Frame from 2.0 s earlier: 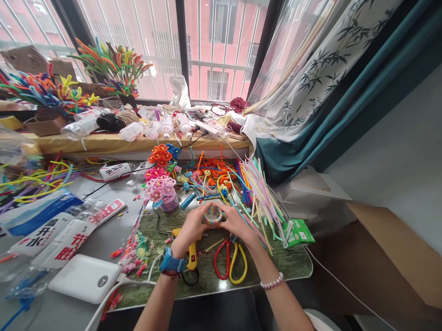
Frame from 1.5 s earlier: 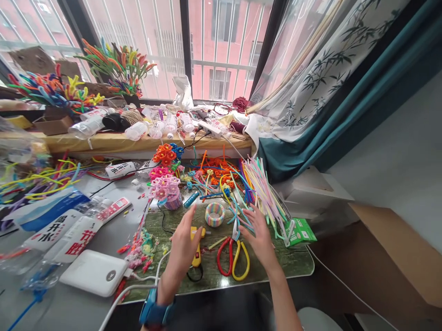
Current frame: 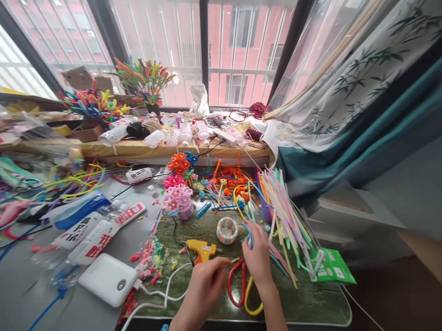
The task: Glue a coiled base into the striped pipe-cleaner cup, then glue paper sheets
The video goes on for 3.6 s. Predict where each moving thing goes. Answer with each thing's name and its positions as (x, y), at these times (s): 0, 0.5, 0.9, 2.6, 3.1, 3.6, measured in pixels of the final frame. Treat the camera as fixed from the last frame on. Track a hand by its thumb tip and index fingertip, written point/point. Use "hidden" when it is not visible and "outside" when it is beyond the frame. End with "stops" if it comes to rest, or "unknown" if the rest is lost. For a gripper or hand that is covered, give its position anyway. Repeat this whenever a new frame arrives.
blue tissue pack: (77, 210) (77, 210) (83, 209) (240, 253) (257, 267) (262, 265)
white tissue sheet: hidden hidden hidden (226, 245) (224, 258) (223, 262)
left hand: (227, 270)/(236, 276) (117, 299)/(126, 301) (79, 207)/(70, 203) (225, 258)/(228, 263) (209, 251)/(211, 251) (212, 259)/(224, 259)
right hand: (249, 237)/(244, 220) (228, 241)/(238, 221) (235, 245)/(240, 231) unknown

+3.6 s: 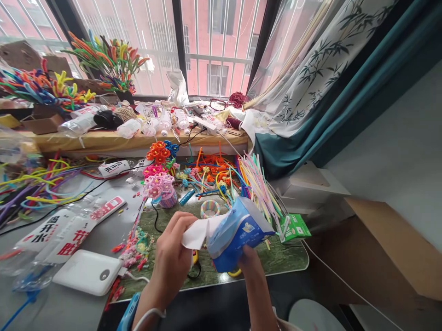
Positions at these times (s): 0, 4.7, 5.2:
blue tissue pack: (238, 234) (54, 213) (54, 213)
white tissue sheet: (200, 233) (175, 243) (218, 260)
bunch of white tissue sheets: hidden (202, 233) (242, 257)
left hand: (191, 231)/(202, 229) (183, 226)/(185, 224) (222, 247)/(234, 240)
right hand: (239, 245)/(235, 231) (198, 229)/(196, 217) (248, 244)/(233, 241)

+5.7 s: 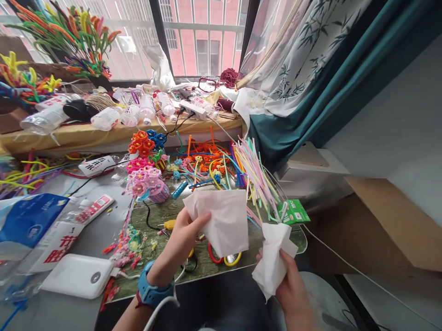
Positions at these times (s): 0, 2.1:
white tissue sheet: (220, 219) (225, 242)
bunch of white tissue sheets: (274, 257) (297, 267)
left hand: (211, 213)/(211, 204) (218, 222)/(220, 211)
right hand: (277, 249)/(268, 243) (305, 262)/(297, 253)

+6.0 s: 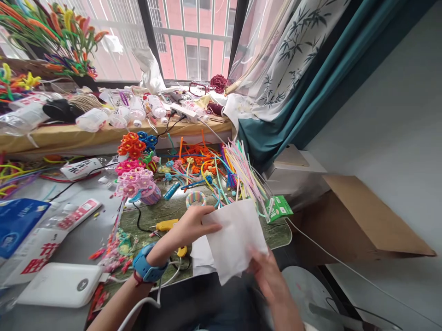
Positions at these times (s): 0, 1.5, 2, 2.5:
blue tissue pack: (18, 226) hidden (187, 221) (234, 237)
bunch of white tissue sheets: (235, 239) (220, 241) (238, 249) (238, 249)
right hand: (251, 247)/(244, 244) (232, 249)/(237, 268) (229, 247)/(202, 210) (236, 244)/(226, 230)

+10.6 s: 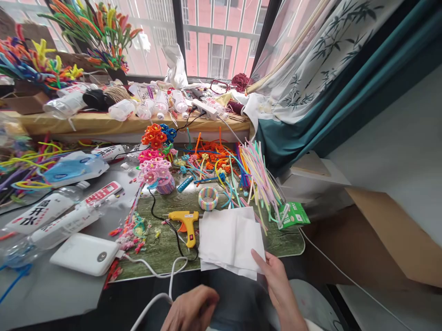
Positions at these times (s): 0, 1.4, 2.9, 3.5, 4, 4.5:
right hand: (252, 251)/(248, 250) (256, 260)/(248, 237) (259, 236)/(267, 223) (250, 259)/(259, 240) (249, 265)/(237, 246) (221, 270)/(223, 241)

